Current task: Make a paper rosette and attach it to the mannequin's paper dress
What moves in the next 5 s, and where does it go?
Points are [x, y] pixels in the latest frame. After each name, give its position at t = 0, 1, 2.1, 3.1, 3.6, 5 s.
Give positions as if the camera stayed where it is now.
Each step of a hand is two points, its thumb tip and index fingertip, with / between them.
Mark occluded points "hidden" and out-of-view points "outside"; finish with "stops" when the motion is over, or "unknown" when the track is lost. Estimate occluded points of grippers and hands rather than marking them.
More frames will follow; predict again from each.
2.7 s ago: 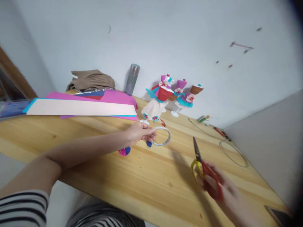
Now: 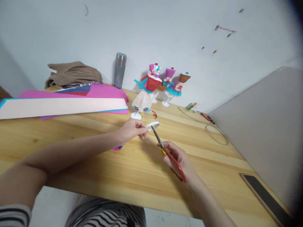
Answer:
scissors with red and yellow handles: [167, 153] [176, 163] [173, 163] [173, 158] [169, 157] [170, 157]
roll of white tape: [152, 126] [158, 132] [156, 129] [156, 128] [156, 125] hidden
left hand: [150, 130]/[148, 133] [156, 135]/[151, 137] [152, 131]/[152, 133] [151, 131]/[150, 133] [151, 125]/[151, 129] [142, 104]/[138, 108]
right hand: [159, 157]/[159, 149] [170, 137]/[168, 130] [173, 174]/[163, 154] [163, 158]/[164, 153] [173, 166]/[169, 148] unknown

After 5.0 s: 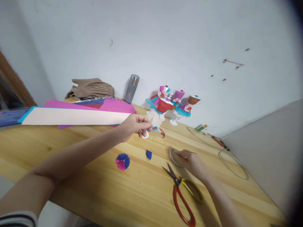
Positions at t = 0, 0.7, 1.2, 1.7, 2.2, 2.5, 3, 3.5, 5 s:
mannequin in red and cream paper dress: [158, 114] [157, 114] [158, 121] [160, 121] stops
left hand: [154, 125]/[150, 129] [141, 105]/[137, 108] [146, 110]/[141, 112] [159, 119]/[157, 123] [165, 132]/[162, 137] [165, 135]/[163, 139] [167, 139]/[163, 141] [165, 139]/[163, 141] [158, 114]/[165, 113]

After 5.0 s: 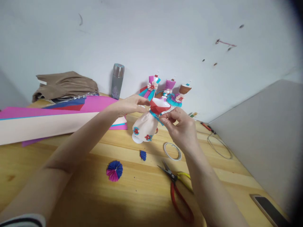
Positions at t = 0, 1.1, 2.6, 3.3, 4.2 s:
left hand: [148, 114]/[156, 111] [159, 117]/[162, 114] [157, 113]/[161, 116] [155, 117]/[159, 117] [155, 120]/[160, 114]
right hand: [163, 118]/[162, 122] [168, 126]/[170, 133] [158, 131]/[158, 136] [164, 132]/[165, 138] [166, 130]/[166, 136]

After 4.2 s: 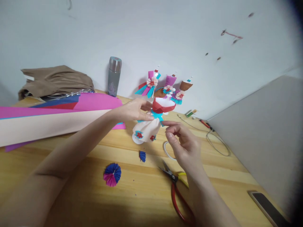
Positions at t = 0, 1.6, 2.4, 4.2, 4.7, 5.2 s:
small blue pleated paper piece: [142, 156] [144, 165] hidden hidden hidden [126, 221]
left hand: [156, 121]/[160, 113] [137, 116]/[120, 130] [113, 167]/[113, 168] [121, 171]/[120, 176] unknown
right hand: [168, 132]/[168, 138] [149, 171]/[152, 179] [144, 174]/[150, 179] [130, 198]/[128, 205] [128, 212]/[121, 223] [122, 211]/[127, 219]

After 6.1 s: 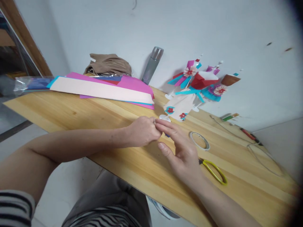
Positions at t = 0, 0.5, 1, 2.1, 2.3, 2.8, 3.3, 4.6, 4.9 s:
left hand: [155, 135]/[154, 135] [155, 134]/[153, 139] [158, 139]/[156, 141] [157, 139]/[156, 142] [158, 141]/[155, 143] [160, 138]/[156, 142] [154, 130]/[151, 133] [138, 128]/[138, 129] [138, 129]/[138, 130]
right hand: [158, 142]/[155, 128] [165, 137]/[160, 142] [157, 137]/[163, 145] [162, 136]/[163, 144] [157, 139]/[163, 145] [155, 141]/[160, 133] [169, 135]/[165, 129] [179, 113]/[181, 111] [179, 111]/[181, 110]

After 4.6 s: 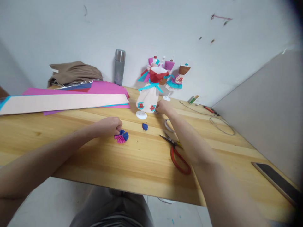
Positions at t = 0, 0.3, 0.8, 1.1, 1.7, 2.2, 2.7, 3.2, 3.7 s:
pink and blue paper rosette: [122, 136] [122, 138] [123, 139] [124, 140] [133, 132] [135, 126] stops
small red paper flower: hidden hidden [163, 113] [154, 122] [135, 130] [139, 123] [136, 125] [136, 125] [140, 122]
left hand: [115, 131]/[115, 133] [116, 133]/[116, 134] [119, 136]/[119, 137] [120, 135]/[122, 136] [127, 130]/[128, 131] [133, 125]/[134, 118] [134, 127]/[136, 116] [135, 127]/[137, 117] [133, 126]/[137, 116]
right hand: [153, 107]/[155, 105] [153, 106]/[155, 104] [162, 113]/[164, 114] [153, 122]/[155, 122] [133, 130]/[137, 130] [138, 121]/[143, 124] [133, 124]/[139, 126] [134, 124]/[139, 126] [139, 121]/[145, 123]

